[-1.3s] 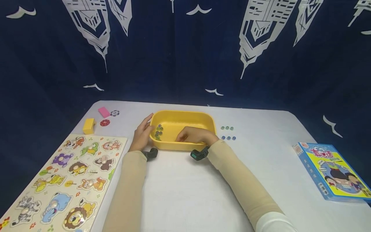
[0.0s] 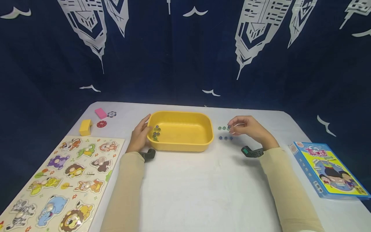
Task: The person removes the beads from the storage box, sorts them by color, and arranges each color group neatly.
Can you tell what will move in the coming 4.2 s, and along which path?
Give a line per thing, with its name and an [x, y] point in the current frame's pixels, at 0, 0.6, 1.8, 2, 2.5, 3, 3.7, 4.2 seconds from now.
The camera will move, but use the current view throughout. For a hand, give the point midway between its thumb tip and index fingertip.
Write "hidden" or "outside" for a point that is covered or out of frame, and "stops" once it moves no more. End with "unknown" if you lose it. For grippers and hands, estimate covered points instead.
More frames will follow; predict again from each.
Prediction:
blue glass bead: [230, 127] [236, 137] stops
blue glass bead: hidden hidden hidden hidden hidden [179, 133] [235, 122] [242, 136]
right hand: [233, 128] [241, 138] [184, 136] [176, 141] [174, 145] [184, 134] [238, 124] [247, 136]

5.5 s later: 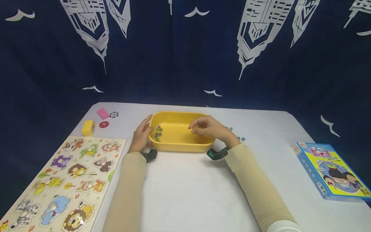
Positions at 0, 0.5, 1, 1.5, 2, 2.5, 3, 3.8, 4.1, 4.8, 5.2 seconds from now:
green glass bead: hidden hidden hidden [183, 130] [228, 115] [238, 128] stops
right hand: [196, 130] [172, 142] [171, 145] [188, 131] [232, 117] [242, 126] [242, 127] [198, 124] [176, 138] [169, 143] [167, 142]

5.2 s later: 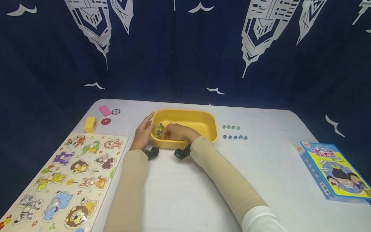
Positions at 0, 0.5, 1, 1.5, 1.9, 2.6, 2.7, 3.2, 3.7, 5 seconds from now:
green glass bead: hidden [175, 131] [225, 111] [247, 121] [245, 128] stops
right hand: [169, 141] [180, 133] [229, 113] [251, 121] [249, 129] [233, 113] [226, 113] [193, 138] [197, 147] [256, 121]

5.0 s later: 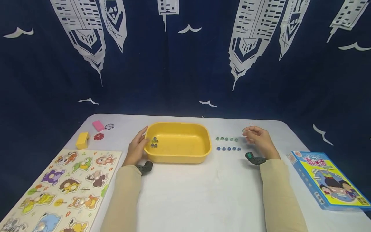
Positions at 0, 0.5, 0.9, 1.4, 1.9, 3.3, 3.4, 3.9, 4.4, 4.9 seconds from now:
green glass bead: [243, 131] [241, 140] stops
blue glass bead: hidden hidden hidden hidden hidden [245, 142] [245, 144] [244, 149] stops
right hand: [247, 131] [246, 139] [236, 128] [204, 143] [195, 158] [249, 143] [250, 145] [249, 146] [227, 134] [203, 144]

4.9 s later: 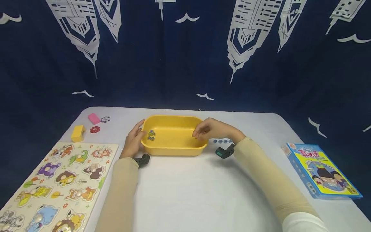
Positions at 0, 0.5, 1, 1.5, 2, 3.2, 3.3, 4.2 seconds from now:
blue glass bead: hidden hidden [190, 144] [210, 127] [245, 125] [244, 140] stops
right hand: [201, 137] [202, 145] [196, 144] [215, 128] [249, 128] [237, 130] [228, 127] [161, 135]

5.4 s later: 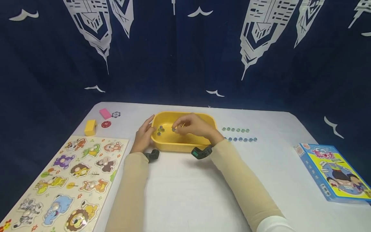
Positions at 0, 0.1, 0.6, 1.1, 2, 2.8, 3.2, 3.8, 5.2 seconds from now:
blue glass bead: [174, 129] [183, 128] [237, 118] [261, 132] [261, 142] [261, 142] [261, 142] [261, 142] hidden
blue glass bead: [161, 127] [161, 127] [161, 127] [161, 127] [161, 127] [161, 127] hidden hidden [209, 115]
right hand: [179, 130] [188, 129] [240, 119] [265, 133] [244, 114] [172, 125] [165, 132] [163, 137] [215, 117]

